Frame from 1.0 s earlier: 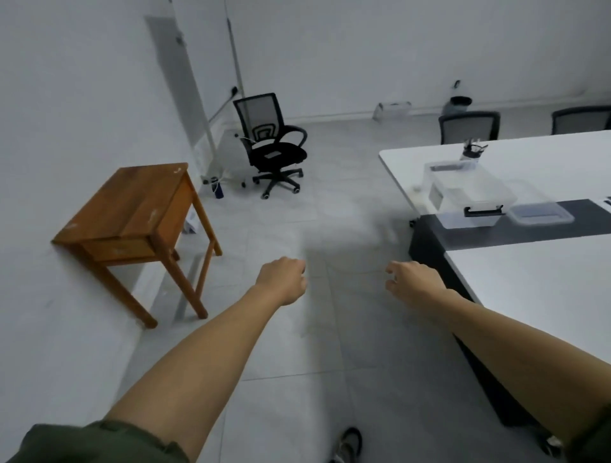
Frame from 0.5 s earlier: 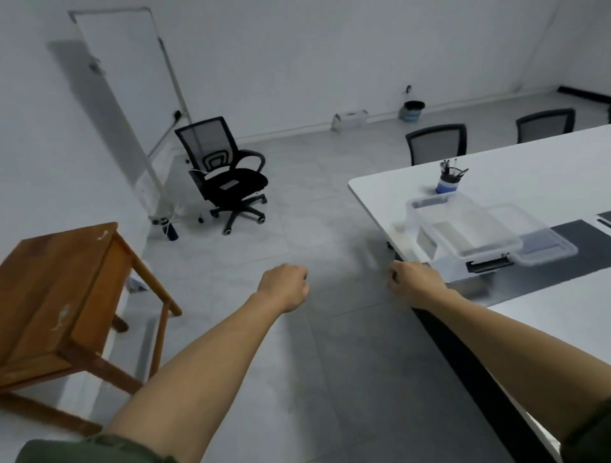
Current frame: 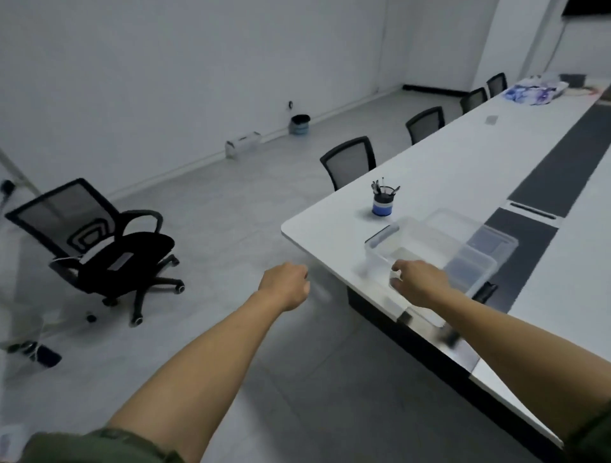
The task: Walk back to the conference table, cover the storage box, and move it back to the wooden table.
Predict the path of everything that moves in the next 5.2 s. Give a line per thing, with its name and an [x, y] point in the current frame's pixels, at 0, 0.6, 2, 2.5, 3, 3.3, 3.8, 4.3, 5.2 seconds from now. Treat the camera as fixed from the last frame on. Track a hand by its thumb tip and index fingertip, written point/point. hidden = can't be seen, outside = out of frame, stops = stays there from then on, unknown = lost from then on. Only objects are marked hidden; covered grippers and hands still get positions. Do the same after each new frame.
clear plastic box lid: [470, 241] [470, 241] [466, 244] [480, 228] [443, 252] [431, 262] [432, 261] [434, 264] [435, 265]
left hand: [305, 279]/[301, 278] [395, 213]/[392, 216] [438, 218]/[429, 215] [438, 194]/[432, 201] [405, 216]/[396, 219] [394, 224]/[385, 226] [400, 222]/[390, 223] stops
right hand: [391, 275]/[393, 265] [472, 240]/[477, 240] [506, 242]/[511, 255] [535, 230]/[533, 235] [497, 258]/[497, 266] [484, 266]/[486, 276] [485, 269]/[487, 277] [483, 268]/[489, 285] [480, 267]/[493, 283]

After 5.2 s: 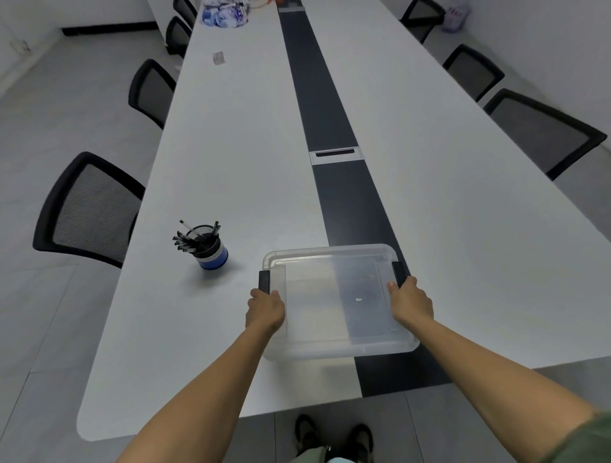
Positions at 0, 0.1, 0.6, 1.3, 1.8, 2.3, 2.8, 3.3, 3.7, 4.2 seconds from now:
clear plastic storage box with black latches: [338, 308] [338, 308] [320, 287] [198, 429] outside hidden hidden hidden hidden hidden
clear plastic box lid: [337, 300] [336, 300] [315, 274] [173, 437] outside hidden hidden hidden hidden hidden
left hand: [270, 293]/[258, 297] [272, 291]/[259, 297] [236, 264]/[239, 291] outside unknown
right hand: [392, 282]/[406, 284] [392, 281]/[407, 283] [366, 236]/[381, 246] [181, 340]/[205, 324] outside unknown

